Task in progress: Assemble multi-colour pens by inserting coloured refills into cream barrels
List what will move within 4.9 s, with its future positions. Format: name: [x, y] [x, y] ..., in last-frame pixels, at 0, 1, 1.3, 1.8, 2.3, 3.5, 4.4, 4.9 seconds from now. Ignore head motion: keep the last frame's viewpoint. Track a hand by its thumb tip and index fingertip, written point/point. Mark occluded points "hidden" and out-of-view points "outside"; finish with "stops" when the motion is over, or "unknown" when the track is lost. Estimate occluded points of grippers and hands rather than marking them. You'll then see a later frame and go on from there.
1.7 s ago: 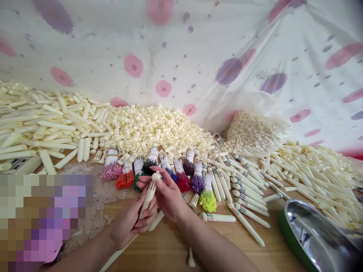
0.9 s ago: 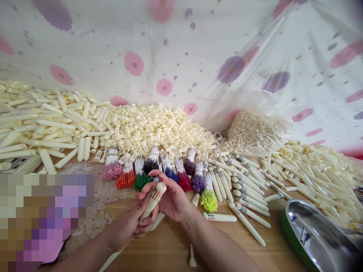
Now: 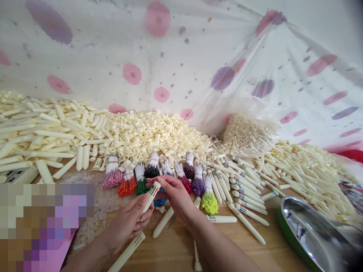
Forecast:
cream multi-colour pen with top cap: [149, 200] [211, 158] [211, 165] [207, 163] [201, 160] stops
cream slotted pen barrel: [127, 253] [127, 253] [118, 259] [107, 228] [97, 215] [111, 218] [123, 221] [124, 215]
pink-tipped refill: hidden hidden hidden hidden hidden [148, 162] [141, 185] [141, 183]
left hand: [151, 194]/[154, 209] [139, 230]/[137, 223] [141, 232]/[137, 235] [126, 193]/[126, 203] [102, 188]/[107, 191] [122, 193]/[127, 199] [131, 223]/[136, 210] [132, 215]/[136, 205]
right hand: [158, 178]/[152, 181] [217, 152]/[221, 149] [205, 165]/[210, 156] [205, 154]/[201, 152] [113, 179]/[110, 178] [157, 159]/[160, 157] [145, 173]/[151, 173] [146, 173]/[152, 172]

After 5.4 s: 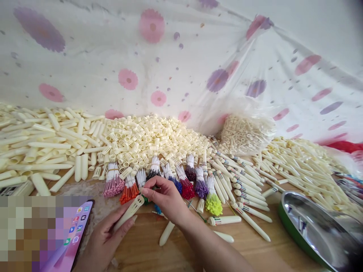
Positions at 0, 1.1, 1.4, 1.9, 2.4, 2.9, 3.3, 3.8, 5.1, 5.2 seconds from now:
cream slotted pen barrel: [128, 214] [123, 215] [122, 217] [128, 217] [131, 218] [135, 223] [134, 219] [104, 207] [132, 211] [133, 212]
pink-tipped refill: [141, 193] [135, 198] [136, 198] [140, 200] [143, 200] [149, 205] [147, 201] hidden hidden hidden
left hand: [136, 219]/[129, 204] [126, 217]/[132, 200] [127, 217]/[132, 199] [133, 218]/[137, 202] [134, 222]/[141, 203] [140, 225]/[148, 211] [138, 223]/[146, 207] [110, 201]/[113, 203] [133, 215]/[142, 214] [135, 216]/[143, 215]
right hand: [140, 190]/[146, 192] [135, 197]/[140, 202] [136, 199]/[138, 207] [138, 198]/[144, 206] [142, 201]/[148, 207] [148, 207]/[148, 215] [148, 203]/[148, 213] [138, 199]/[131, 195] [174, 170]/[172, 166] [171, 172]/[170, 170]

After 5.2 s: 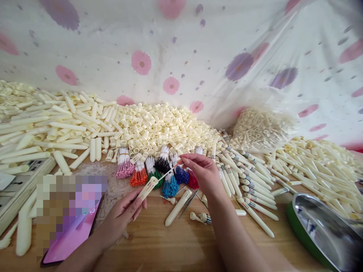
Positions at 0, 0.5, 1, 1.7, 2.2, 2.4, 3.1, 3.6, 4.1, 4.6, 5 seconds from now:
cream slotted pen barrel: [143, 193] [145, 196] [142, 194] [145, 199] [145, 198] [144, 195] [140, 195] [144, 194] [155, 208] [153, 206] [154, 206]
orange-tipped refill: [168, 172] [167, 175] [154, 178] [159, 186] [156, 190] [154, 187] hidden hidden hidden hidden hidden
green-tipped refill: hidden hidden hidden hidden hidden hidden hidden [176, 173] [185, 179] [181, 180] [173, 183]
left hand: [144, 197]/[152, 197] [146, 199]/[155, 193] [142, 197]/[150, 186] [145, 202]/[154, 192] [145, 199]/[153, 191] [144, 199]/[151, 191] [147, 187]/[147, 184] [147, 194]/[150, 194] [156, 202]/[163, 210] [153, 202]/[161, 208] [154, 202]/[161, 205]
right hand: [182, 160]/[180, 157] [176, 166]/[174, 162] [155, 180]/[155, 180] [160, 188]/[158, 188] [163, 193]/[158, 193] [163, 188]/[157, 188] [151, 183]/[149, 182] [188, 170]/[183, 168] [200, 163]/[202, 163] [193, 170]/[194, 169] [178, 178]/[179, 177]

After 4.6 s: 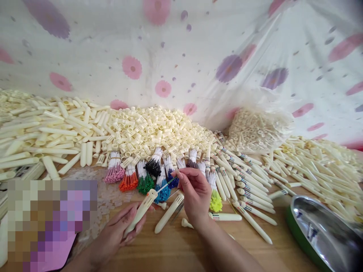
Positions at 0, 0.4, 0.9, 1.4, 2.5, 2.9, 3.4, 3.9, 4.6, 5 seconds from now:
cream slotted pen barrel: [140, 212] [141, 212] [140, 206] [139, 208] [143, 208] [142, 207] [142, 207] [138, 202] [130, 197] [131, 183]
green-tipped refill: [166, 185] [159, 188] [155, 190] [157, 200] [156, 195] [156, 191] [155, 192] [146, 189] hidden hidden
left hand: [139, 208]/[148, 215] [140, 209]/[149, 211] [137, 210]/[144, 197] [135, 212]/[144, 198] [144, 206]/[150, 200] [144, 204]/[150, 199] [142, 206]/[149, 200] [137, 198]/[144, 201] [132, 196]/[135, 193] [133, 179]/[137, 177]
right hand: [179, 174]/[180, 172] [164, 183]/[165, 182] [157, 186]/[154, 188] [161, 202]/[152, 202] [156, 200]/[154, 197] [154, 195]/[157, 197] [161, 203]/[158, 199] [167, 190]/[162, 181] [153, 170]/[151, 169] [150, 172]/[148, 166]

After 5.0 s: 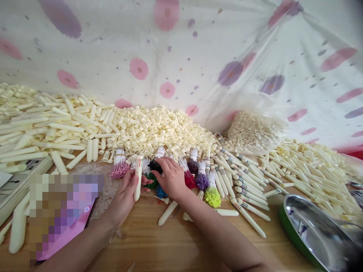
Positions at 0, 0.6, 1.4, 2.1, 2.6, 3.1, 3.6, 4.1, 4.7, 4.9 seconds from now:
cream slotted pen barrel: [138, 178] [145, 174] [148, 174] [146, 171] [146, 170] [145, 169] [146, 169] [147, 169] [160, 176] [161, 178]
black-tipped refill: hidden hidden hidden hidden hidden hidden hidden [155, 167] [191, 155] [189, 156]
left hand: [140, 174]/[143, 172] [150, 168]/[149, 168] [153, 168]/[152, 167] [149, 168]/[151, 169] [147, 166]/[148, 164] [147, 166]/[148, 164] [148, 166]/[149, 164] [151, 165]/[150, 164] [160, 175]/[164, 177] [160, 176]/[163, 179]
right hand: [154, 169]/[153, 162] [156, 167]/[154, 162] [160, 170]/[158, 167] [163, 170]/[159, 163] [166, 169]/[162, 158] [160, 168]/[153, 167] [158, 170]/[153, 169] [159, 179]/[151, 178] [207, 150]/[211, 148] [198, 151]/[202, 150]

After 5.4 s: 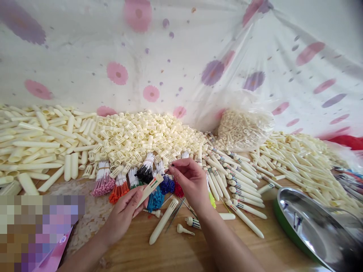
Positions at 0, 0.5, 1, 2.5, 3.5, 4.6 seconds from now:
cream slotted pen barrel: [147, 191] [148, 192] [148, 193] [128, 182] [134, 187] [143, 195]
black-tipped refill: [167, 170] [164, 174] [162, 179] hidden hidden hidden
left hand: [146, 191]/[151, 191] [146, 190]/[152, 189] [149, 192]/[152, 199] [129, 177]/[133, 181] [139, 185]/[140, 182] [150, 195]/[149, 201]
right hand: [170, 169]/[173, 166] [166, 171]/[167, 173] [164, 180]/[163, 184] [155, 185]/[150, 180] [152, 207]/[152, 202] [152, 220]/[146, 212]

